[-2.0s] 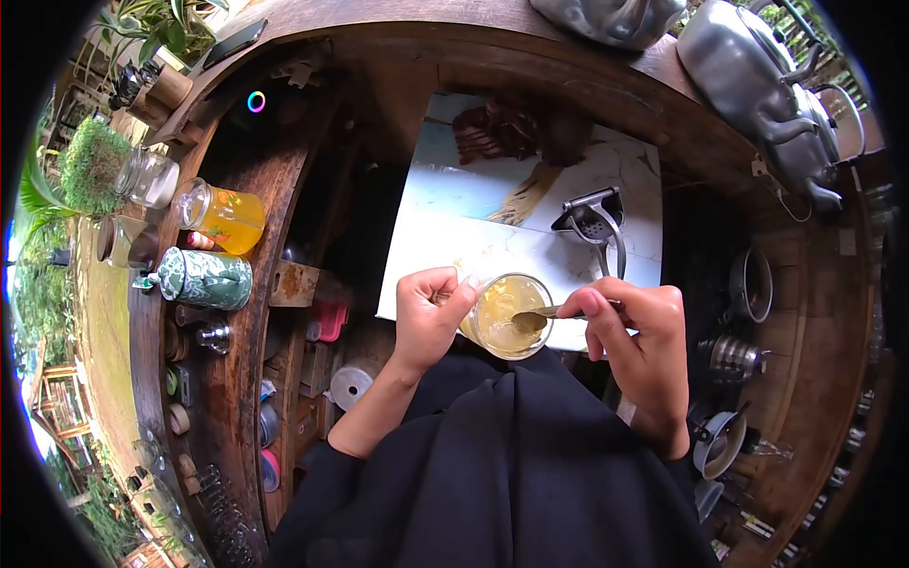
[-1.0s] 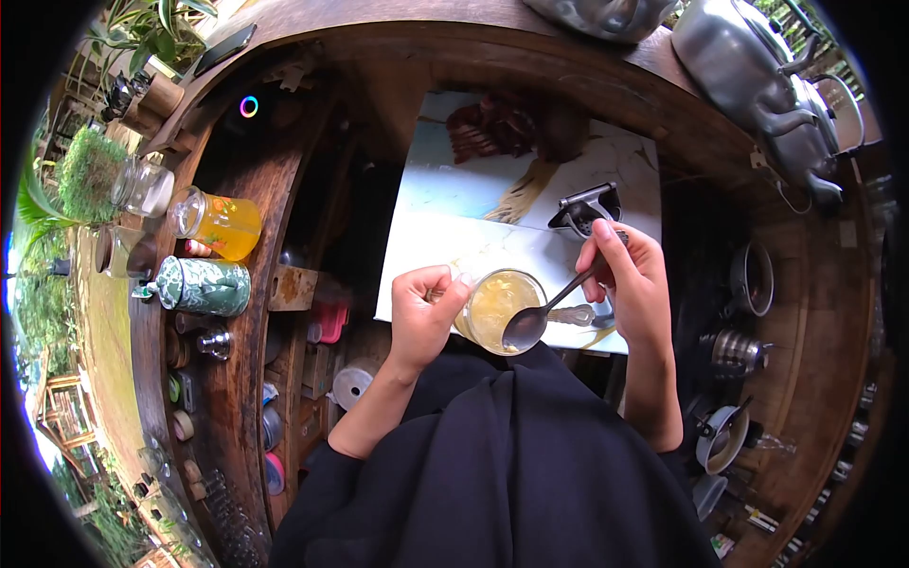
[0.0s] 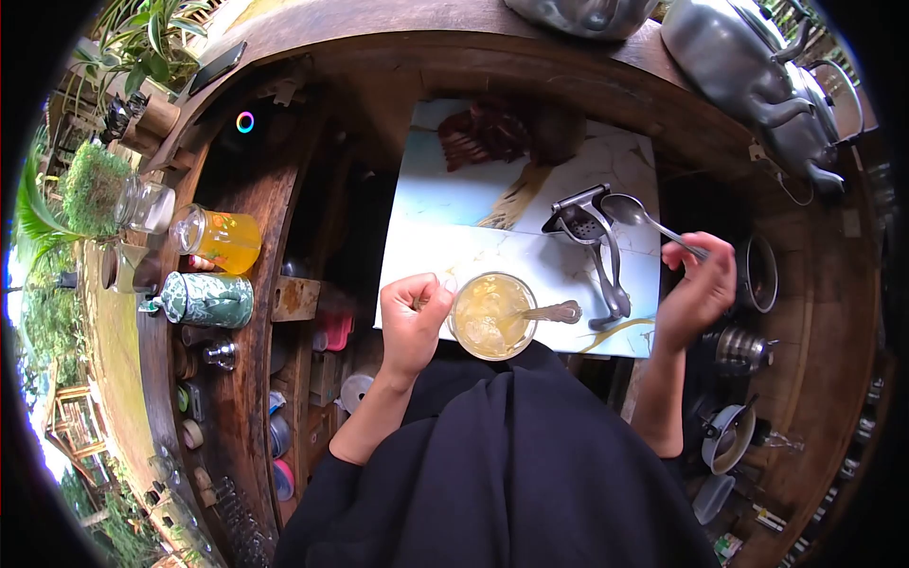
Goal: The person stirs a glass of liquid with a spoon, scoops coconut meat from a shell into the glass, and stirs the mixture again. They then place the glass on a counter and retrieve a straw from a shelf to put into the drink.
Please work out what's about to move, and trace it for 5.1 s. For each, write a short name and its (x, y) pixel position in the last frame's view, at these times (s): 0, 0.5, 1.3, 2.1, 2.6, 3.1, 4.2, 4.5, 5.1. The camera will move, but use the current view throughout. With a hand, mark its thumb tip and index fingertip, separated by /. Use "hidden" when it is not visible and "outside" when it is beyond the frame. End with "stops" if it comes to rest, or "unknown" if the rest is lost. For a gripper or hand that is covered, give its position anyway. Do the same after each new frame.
metal spoon with ornate handle: (660, 230) (555, 348) (522, 371) (544, 361) (547, 364) (542, 347) (522, 330) (519, 321) (521, 306)
right hand: (720, 250)/(689, 238) (591, 416)/(591, 374) (539, 417)/(547, 384) (527, 422)/(556, 364) (522, 421)/(559, 365) (519, 395)/(561, 354) (493, 356)/(536, 335) (502, 333)/(534, 319) (565, 267)/(546, 288)

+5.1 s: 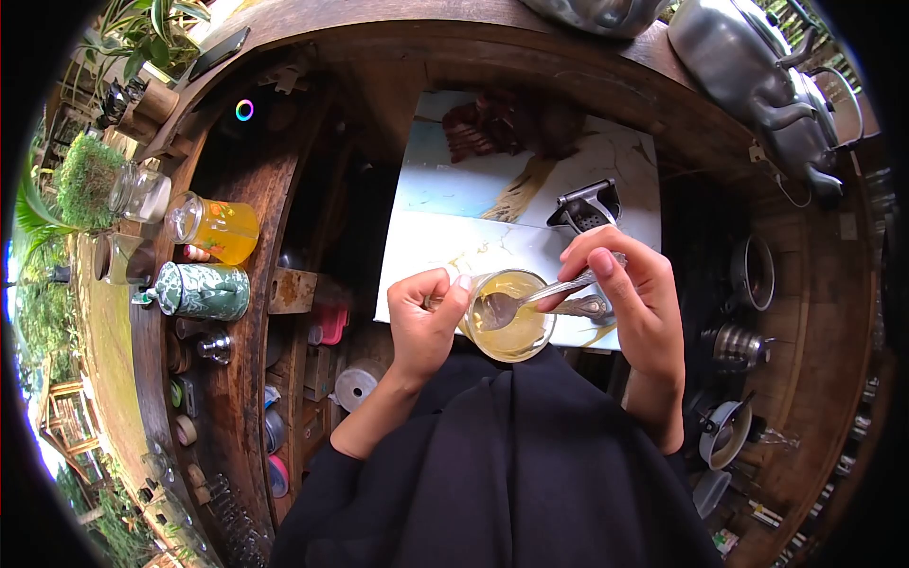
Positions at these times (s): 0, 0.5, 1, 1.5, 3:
glass mug of yellow iced drink: (508, 315) (507, 310) (521, 299) hidden hidden
metal spoon with ornate handle: (547, 293) (552, 284) (638, 230) (633, 221) (563, 304)
left hand: (465, 279)/(437, 314) (461, 277)/(431, 311) (483, 269)/(458, 299) unknown
right hand: (593, 253)/(571, 275) (625, 225)/(589, 256) (699, 223)/(670, 230) (661, 229)/(651, 228) (536, 363)/(581, 321)

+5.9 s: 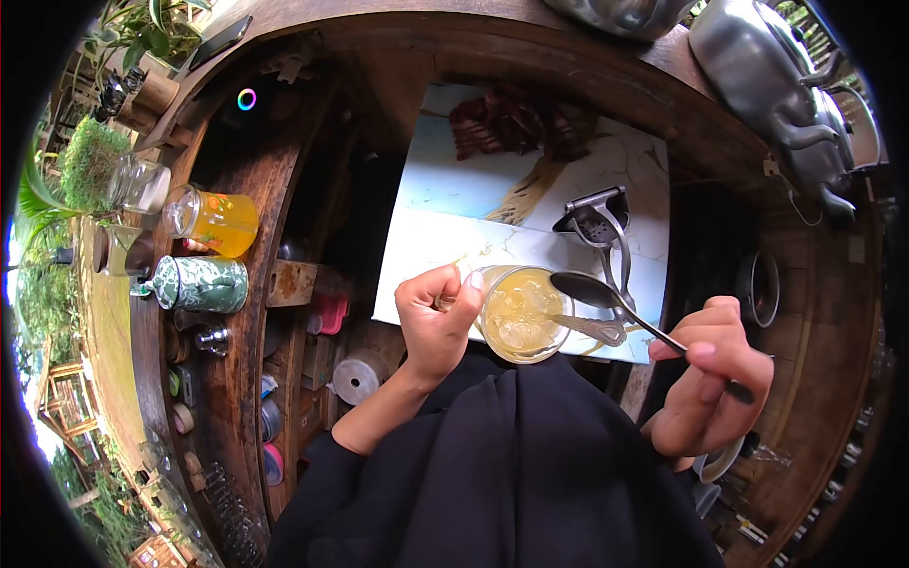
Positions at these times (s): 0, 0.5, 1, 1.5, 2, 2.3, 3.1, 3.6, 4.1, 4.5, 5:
glass mug of yellow iced drink: hidden (525, 321) (525, 323) (527, 328) (528, 321) (534, 307) (589, 249) (575, 251) (568, 247) (570, 258) (558, 245)
metal spoon with ornate handle: (646, 327) (577, 324) (583, 367) (630, 355) (588, 312) (633, 280) (637, 144) (624, 155) (768, 208) (795, 253) (807, 274)
metal spoon with ornate handle: hidden (562, 327) (580, 337) (583, 341) (577, 328) (601, 302) (669, 198) (627, 171) (654, 122) (655, 159) (663, 116)
right hand: (695, 377)/(697, 350) (593, 361)/(592, 340) (612, 404)/(612, 391) (652, 401)/(668, 395) (612, 333)/(629, 319) (683, 267)/(689, 268) (672, 101)/(680, 81) (682, 85)/(660, 52) unknown

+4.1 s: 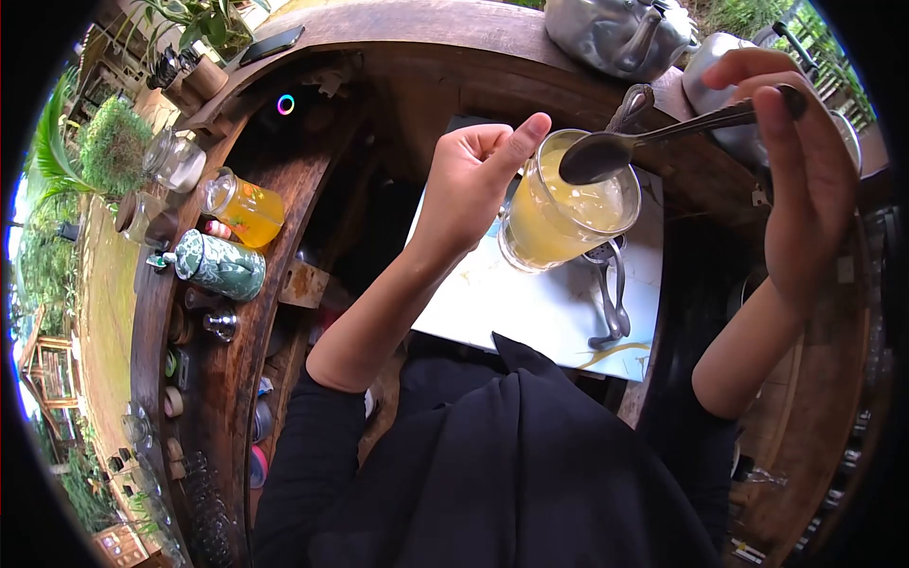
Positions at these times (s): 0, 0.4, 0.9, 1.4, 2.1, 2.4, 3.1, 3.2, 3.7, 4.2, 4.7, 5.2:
glass mug of yellow iced drink: (570, 200) (571, 203) (562, 190) (556, 189) (559, 195) (554, 191) (498, 159) (493, 167) (460, 212) (459, 242) (488, 240) (497, 235)
metal spoon with ornate handle: (675, 131) (708, 162) (703, 152) (721, 97) (689, 151) (698, 125) (706, 112) (708, 110) (712, 103) (697, 178) (639, 234) (671, 213)
metal spoon with ornate handle: (622, 116) (621, 135) (622, 106) (645, 61) (625, 105) (635, 74) (563, 68) (560, 76) (523, 148) (519, 193) (543, 201) (545, 191)
left hand: (540, 123)/(493, 182) (545, 119)/(496, 181) (520, 90)/(516, 145) (504, 76)/(471, 148) (509, 80)/(496, 151) (496, 81)/(486, 146) (459, 88)/(468, 42) (455, 71)/(474, 55) (453, 121)/(449, 110) (447, 157)/(448, 186) (472, 176)/(455, 206) (475, 173)/(458, 202)
right hand: (767, 101)/(735, 104) (816, 148)/(780, 139) (831, 135)/(786, 114) unknown

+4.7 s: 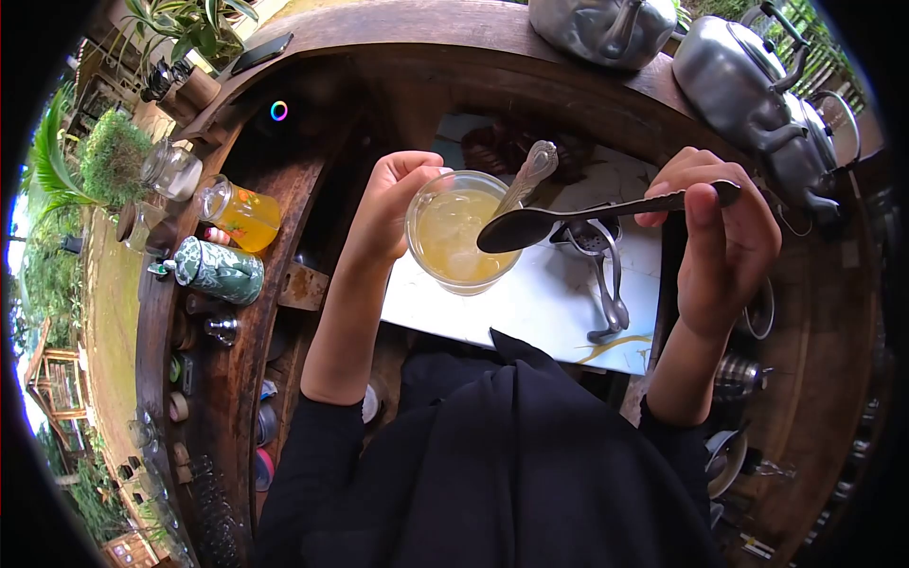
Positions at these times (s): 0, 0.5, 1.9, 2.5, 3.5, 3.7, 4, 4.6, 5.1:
glass mug of yellow iced drink: (463, 231) (472, 226) (509, 149) (509, 152) (508, 176) (506, 180) (502, 181) (494, 186) (497, 191)
metal spoon with ornate handle: (604, 212) (644, 190) hidden hidden (668, 131) (676, 133) (681, 126) (681, 120) (677, 103)
metal spoon with ornate handle: (517, 189) (520, 180) (568, 63) (556, 91) (567, 109) (571, 114) (572, 116) stops
left hand: (444, 168)/(428, 199) (448, 165)/(432, 196) (472, 48)/(455, 81) (464, 65)/(473, 66) (482, 77)/(454, 113) (481, 83)/(451, 119) (475, 86)/(454, 125) (464, 89)/(461, 122) (464, 110)/(473, 122)
right hand: (690, 187)/(665, 186) (754, 187)/(711, 171) outside/(587, 2) (585, 14)/(575, 22) (598, 5)/(585, 33) (611, 2)/(596, 38) outside/(604, 16) outside outside/(632, 16)

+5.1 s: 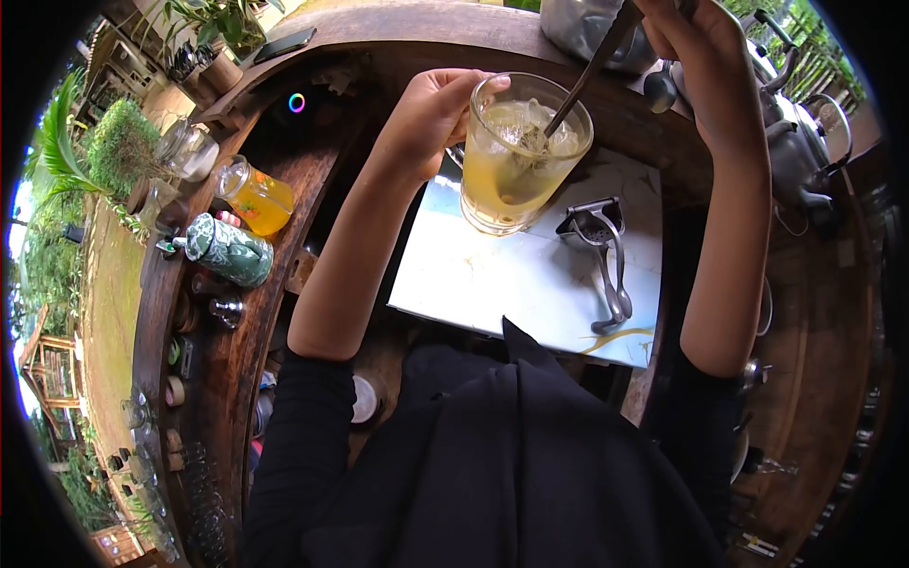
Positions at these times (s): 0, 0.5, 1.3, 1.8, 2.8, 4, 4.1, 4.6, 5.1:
glass mug of yellow iced drink: (520, 152) (519, 164) (512, 164) (511, 163) (510, 166) (501, 164) (502, 164) (502, 165) (502, 174)
metal spoon with ornate handle: (665, 71) (649, 62) (657, 63) (648, 68) (666, 57) (668, 36) (657, 38) (642, 48) (652, 64)
metal spoon with ornate handle: (581, 85) (556, 86) (555, 95) (556, 98) (556, 90) (555, 77) (548, 84) (549, 105) (559, 104)
left hand: (495, 81)/(501, 94) (502, 95)/(494, 115) (494, 97)/(492, 114) (490, 94)/(492, 113) (494, 97)/(484, 121) (481, 93)/(484, 117) (484, 92)/(487, 116) (483, 94)/(478, 119) (483, 105)/(485, 128)
right hand: outside/(628, 9) outside/(597, 2) outside/(598, 0) outside/(609, 23) outside outside outside outside/(573, 5) outside/(597, 10)

